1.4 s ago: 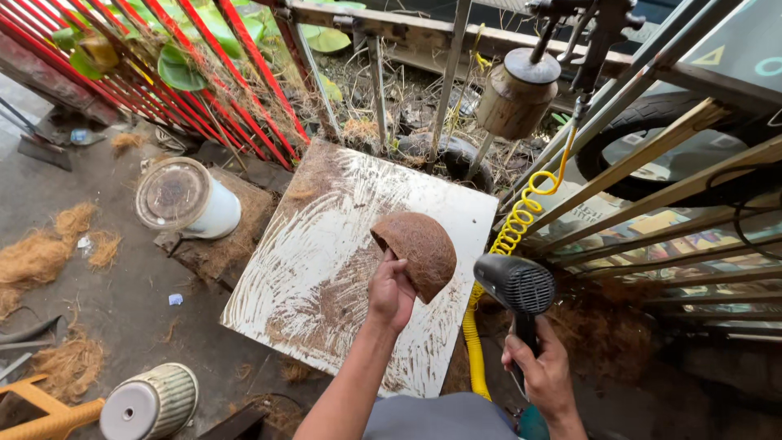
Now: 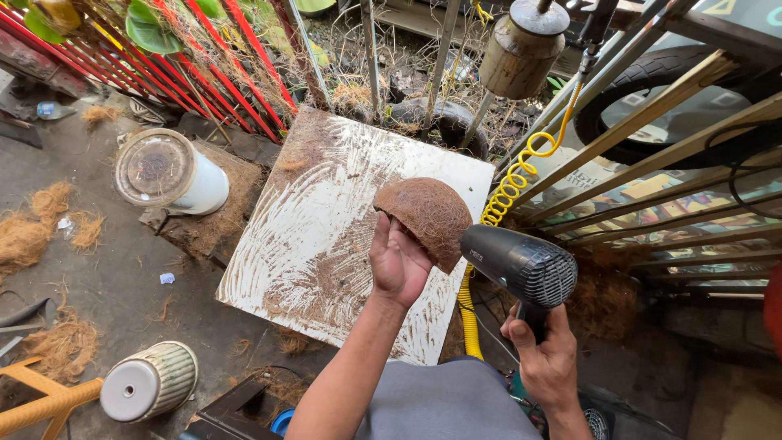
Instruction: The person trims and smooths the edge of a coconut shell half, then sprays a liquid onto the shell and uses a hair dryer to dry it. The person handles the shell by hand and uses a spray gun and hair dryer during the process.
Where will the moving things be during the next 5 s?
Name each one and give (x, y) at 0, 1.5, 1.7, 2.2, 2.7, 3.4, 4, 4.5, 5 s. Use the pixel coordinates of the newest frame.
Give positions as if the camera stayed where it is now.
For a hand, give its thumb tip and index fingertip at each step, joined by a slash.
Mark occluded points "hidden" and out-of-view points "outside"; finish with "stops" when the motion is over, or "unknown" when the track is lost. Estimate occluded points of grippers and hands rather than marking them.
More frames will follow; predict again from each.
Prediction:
black hair dryer: (520, 266) (524, 264) (522, 263) (524, 258) (513, 259) (505, 261) stops
left hand: (381, 214)/(416, 193) (380, 205)/(417, 187) (385, 207)/(420, 188) (385, 208)/(421, 193) (382, 210)/(423, 195) (392, 212)/(426, 199) (410, 220)/(432, 207) (400, 216)/(426, 208) (412, 220)/(430, 219)
right hand: (516, 321)/(521, 305) (521, 314)/(523, 301) (518, 313)/(522, 302) (518, 309)/(523, 296) (509, 311)/(514, 297) (503, 312)/(509, 297) stops

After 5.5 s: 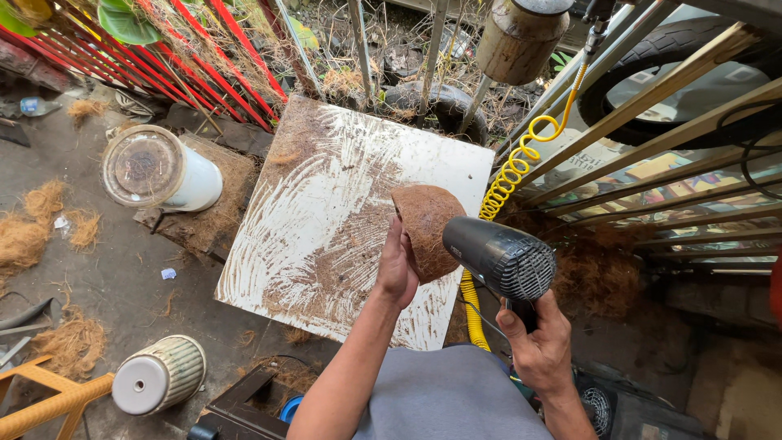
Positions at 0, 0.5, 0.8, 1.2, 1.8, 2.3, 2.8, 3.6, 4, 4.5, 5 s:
brown coconut shell half: (426, 225) (426, 212) (421, 208) (426, 210) (428, 210) (427, 210) (429, 207) (430, 208) (429, 212) (435, 223) (427, 216)
black hair dryer: (502, 259) (499, 257) (505, 255) (501, 254) (495, 254) (497, 252) (497, 249) (504, 240) (498, 245) (525, 241) (517, 247)
left hand: (395, 217)/(424, 207) (413, 228)/(406, 220) (414, 230)/(418, 208) (420, 230)/(422, 219) (437, 245)/(432, 225) (442, 251)/(440, 230) (447, 256)/(450, 236) (448, 263)/(450, 261) (444, 260)/(445, 237) (414, 242)/(414, 216) (399, 229)/(416, 206)
right hand: (505, 313)/(510, 295) (501, 311)/(509, 300) (503, 308)/(511, 297) (502, 308)/(509, 303) (497, 309)/(506, 298) (499, 307)/(507, 297) (499, 304)/(506, 290) (504, 295)/(513, 286) (501, 299)/(508, 292) (525, 291)/(528, 292) (517, 301)/(519, 295)

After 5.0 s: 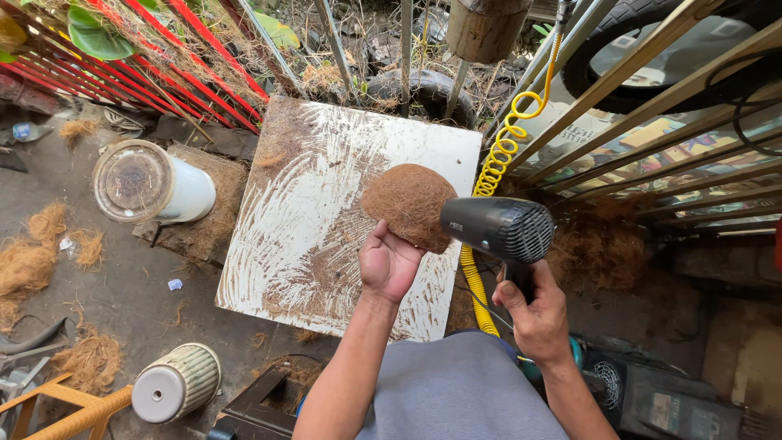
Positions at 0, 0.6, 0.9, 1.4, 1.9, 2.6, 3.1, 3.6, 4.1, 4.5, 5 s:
black hair dryer: (500, 229) (512, 230) (500, 236) (504, 233) (524, 229) (502, 229) (488, 233) (493, 231) (480, 241) (474, 241) (472, 240)
left hand: (383, 221)/(399, 196) (368, 216)/(386, 192) (366, 214)/(382, 189) (370, 214)/(386, 189) (366, 215)/(383, 189) (377, 215)/(399, 189) (386, 212)/(418, 193) (372, 214)/(412, 191) (365, 215)/(389, 213) (373, 215)/(399, 200) (381, 215)/(411, 205)
right hand: (503, 283)/(506, 276) (513, 282)/(517, 283) (503, 287)/(507, 282) (506, 284)/(510, 283) (525, 278)/(523, 273) (505, 278)/(504, 275) (491, 285)/(500, 283) (495, 297)/(500, 281) (487, 300)/(495, 289) (485, 299)/(491, 273) (483, 298)/(491, 273)

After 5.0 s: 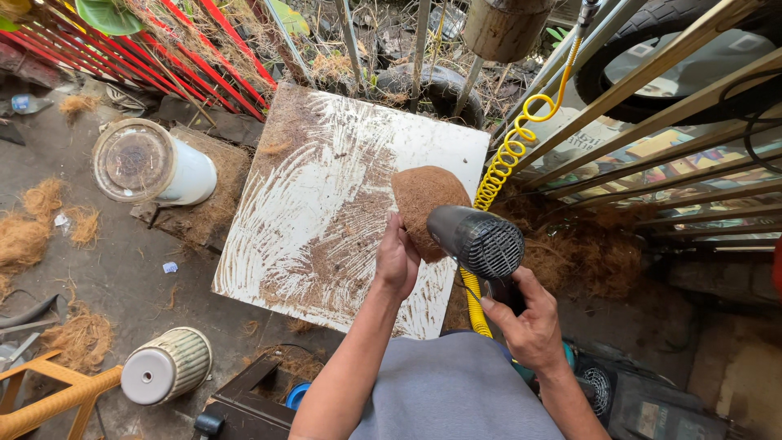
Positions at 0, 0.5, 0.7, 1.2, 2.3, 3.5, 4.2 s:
brown coconut shell half: (426, 204) (421, 207) (422, 207) (422, 209) (431, 200) (417, 198) (410, 192)
black hair dryer: (478, 242) (487, 240) (487, 240) (490, 239) (488, 229) (494, 221) (514, 229)
left hand: (387, 211)/(417, 203) (407, 219)/(419, 203) (414, 225)/(399, 217) (427, 235)/(421, 203) (431, 227)/(435, 209) (403, 223)/(403, 204) (377, 214)/(373, 196)
right hand: (486, 300)/(494, 276) (491, 300)/(498, 282) (492, 300)/(498, 284) (494, 300)/(500, 285) (493, 291)/(500, 275) (495, 285)/(506, 262) (507, 289)/(513, 276)

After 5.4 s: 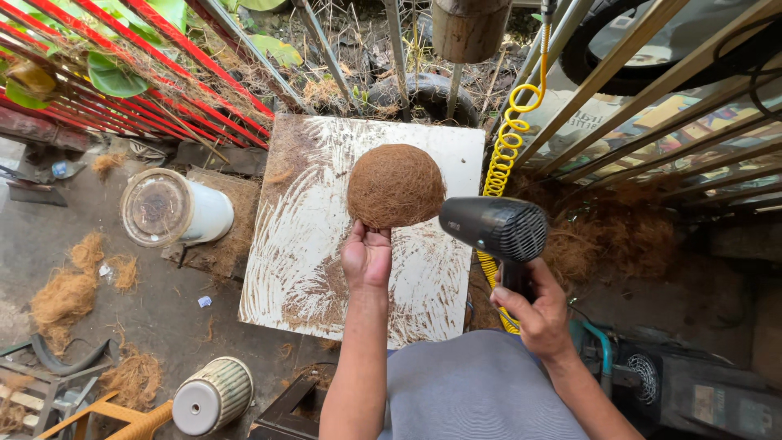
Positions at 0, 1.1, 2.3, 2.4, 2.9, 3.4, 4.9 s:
brown coconut shell half: (396, 186) (406, 220) (403, 222) (407, 222) (405, 208) (407, 212) (412, 213)
black hair dryer: (496, 229) (470, 235) (466, 237) (471, 235) (487, 231) (473, 240) (472, 240)
left hand: (358, 219)/(358, 204) (376, 228)/(389, 215) (372, 228)/(388, 210) (368, 224)/(386, 206) (361, 228)/(382, 206) (362, 225)/(382, 202) (396, 232)/(399, 221)
right hand: (497, 287)/(502, 274) (485, 292)/(491, 271) (481, 293)/(486, 272) (485, 292)/(491, 272) (495, 288)/(500, 272) (487, 297)/(493, 278) (484, 298)/(491, 278)

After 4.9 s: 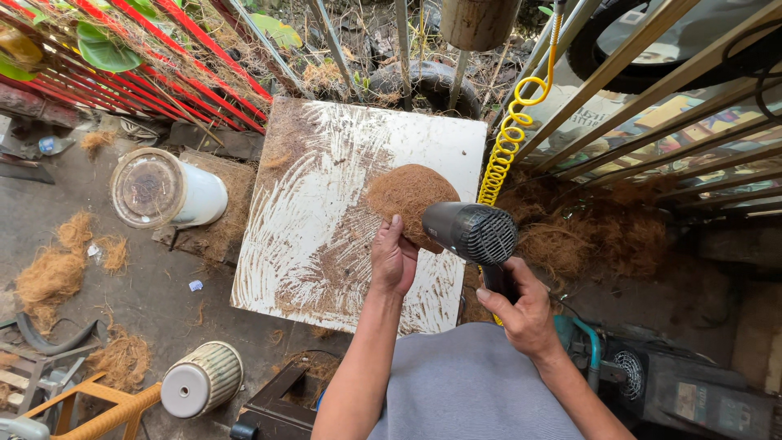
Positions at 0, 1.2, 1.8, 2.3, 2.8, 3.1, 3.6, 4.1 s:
brown coconut shell half: (411, 203) (409, 197) (408, 198) (424, 203) (430, 220) (431, 220) (431, 213) (444, 213)
black hair dryer: (472, 232) (494, 220) (478, 234) (485, 212) (506, 197) (523, 186) (676, 129) outside
left hand: (393, 222)/(397, 211) (375, 218)/(386, 197) (391, 216)/(394, 193) (425, 235)/(431, 217) (411, 260)/(426, 259) (398, 257)/(413, 256) (406, 245)/(425, 229) (429, 240)/(439, 219)
right hand: (482, 291)/(489, 271) (495, 281)/(500, 265) (485, 289)/(493, 272) (490, 273)/(499, 251) (514, 253)/(513, 241) (540, 236)/(528, 225) (657, 178)/(646, 161) outside

